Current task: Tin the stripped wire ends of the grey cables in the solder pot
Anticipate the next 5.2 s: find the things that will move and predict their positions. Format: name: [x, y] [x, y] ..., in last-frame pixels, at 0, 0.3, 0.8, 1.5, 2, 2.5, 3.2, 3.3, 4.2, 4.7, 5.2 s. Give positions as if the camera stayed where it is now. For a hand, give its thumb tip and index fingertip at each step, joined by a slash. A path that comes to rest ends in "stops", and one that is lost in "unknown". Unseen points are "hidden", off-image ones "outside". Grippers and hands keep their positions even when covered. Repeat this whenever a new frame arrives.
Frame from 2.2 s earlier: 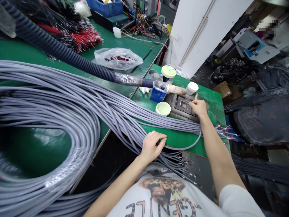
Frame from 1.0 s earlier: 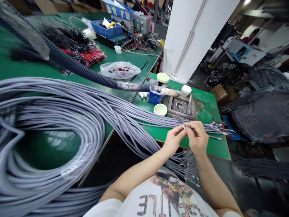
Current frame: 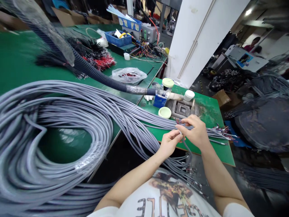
grey cable with stripped wire ends: [184, 142] [181, 140] [182, 146] [197, 115] [191, 115] [191, 114] [201, 114] [200, 114] [186, 143] [187, 151] [187, 152]
left hand: [184, 135]/[186, 134] [177, 132]/[179, 128] [171, 125]/[174, 124] [162, 132]/[165, 130] [162, 132]/[165, 130] [162, 132]/[164, 130] [162, 133]/[165, 130] [162, 132]/[165, 130] [183, 130]/[186, 134] [185, 139]/[187, 145] [185, 141]/[187, 147]
right hand: [178, 125]/[181, 125] [186, 124]/[182, 124] [177, 136]/[170, 133] [177, 102]/[175, 101] [170, 101]/[169, 102] [171, 99]/[170, 100] [190, 100]/[189, 100] [190, 100]/[189, 101] [190, 151]/[186, 147] [192, 158]/[187, 154] [192, 159]/[186, 156]

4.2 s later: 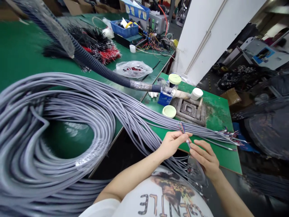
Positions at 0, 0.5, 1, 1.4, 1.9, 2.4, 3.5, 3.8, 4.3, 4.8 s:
grey cable with stripped wire ends: [191, 148] [192, 158] [191, 159] [195, 160] [196, 158] [200, 149] [203, 146] [198, 144] [198, 143] [204, 138]
left hand: [189, 135]/[192, 139] [190, 145]/[192, 151] [190, 147]/[192, 153] [192, 150]/[195, 154] [187, 143]/[185, 140] [191, 143]/[189, 142] [172, 134]/[173, 133] [172, 138]/[175, 136] stops
right hand: [194, 157]/[191, 153] [197, 165]/[191, 162] [196, 167]/[190, 163] [195, 162]/[192, 156] [192, 158]/[191, 157] [191, 146]/[192, 150] [178, 112]/[179, 115] [173, 111]/[174, 112] [175, 110]/[175, 111] [194, 109]/[194, 110]

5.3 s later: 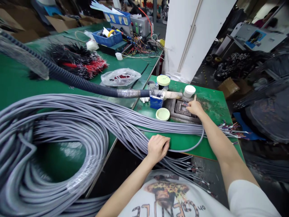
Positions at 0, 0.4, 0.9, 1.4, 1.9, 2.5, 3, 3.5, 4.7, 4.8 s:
grey cable with stripped wire ends: [202, 135] [202, 143] [187, 143] [196, 157] [203, 163] hidden hidden hidden hidden hidden
grey cable with stripped wire ends: hidden hidden hidden hidden hidden hidden [197, 135] [228, 157] [193, 162] [193, 162]
left hand: [168, 142]/[170, 140] [175, 134]/[176, 128] [179, 131]/[184, 130] [192, 142]/[196, 142] [200, 147]/[204, 148] [194, 137]/[195, 133] [195, 134]/[194, 133] [197, 158]/[198, 156] [187, 152]/[186, 151] [188, 153]/[186, 153]
right hand: [187, 108]/[188, 109] [184, 113]/[181, 117] [187, 145]/[183, 146] [195, 159]/[196, 168] [201, 165]/[195, 166] [213, 184]/[209, 187] [198, 147]/[191, 145] [253, 153]/[242, 142] [193, 162]/[187, 163] [193, 162]/[186, 164]

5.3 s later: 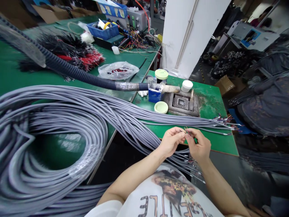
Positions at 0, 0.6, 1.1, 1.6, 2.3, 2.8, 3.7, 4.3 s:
grey cable with stripped wire ends: [191, 141] [185, 137] [187, 133] [194, 122] [196, 127] [195, 127] [185, 134] [191, 145]
left hand: [185, 134]/[184, 133] [169, 123]/[170, 124] [169, 133]/[172, 131] [169, 133]/[172, 132] [168, 133]/[170, 132] [169, 132]/[171, 131] [181, 120]/[184, 123] [191, 135]/[194, 140]
right hand: [187, 136]/[186, 132] [168, 107]/[169, 111] [164, 104]/[165, 106] [182, 97]/[183, 100] [184, 101]/[185, 103] [186, 101]/[188, 105] [184, 131]/[184, 121] [188, 130]/[186, 126]

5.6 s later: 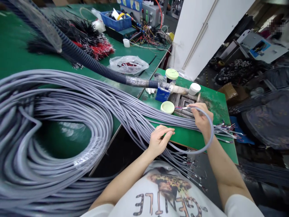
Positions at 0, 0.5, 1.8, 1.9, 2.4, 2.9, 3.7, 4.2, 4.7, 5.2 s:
grey cable with stripped wire ends: [211, 125] [197, 115] [209, 108] [208, 107] [205, 107] [211, 130] [193, 152] [193, 153] hidden hidden
left hand: [172, 132]/[175, 131] [166, 129]/[168, 127] [166, 129]/[168, 127] [166, 129]/[168, 127] [166, 129]/[168, 127] [173, 127]/[176, 126] [190, 142]/[190, 147] [191, 143]/[189, 146] [197, 137]/[198, 134] [202, 142]/[200, 141]
right hand: [193, 110]/[189, 106] [176, 99]/[174, 99] [195, 96]/[194, 97] [195, 96]/[194, 97] [194, 96]/[194, 97] [198, 119]/[195, 112] [192, 154]/[190, 151] [191, 154]/[189, 152] [217, 176]/[218, 185] [227, 147]/[218, 141]

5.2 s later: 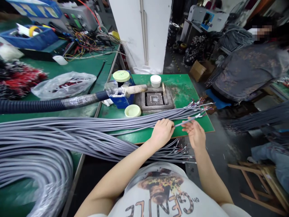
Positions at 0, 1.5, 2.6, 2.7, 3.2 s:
grey cable with stripped wire ends: [182, 124] [167, 144] [168, 139] [169, 139] [171, 139]
left hand: [174, 128]/[173, 127] [157, 131]/[159, 133] [161, 128]/[160, 128] [161, 128]/[159, 126] [162, 129]/[164, 120]
right hand: [194, 122]/[188, 119] [165, 142]/[161, 144] [167, 134]/[164, 138] stops

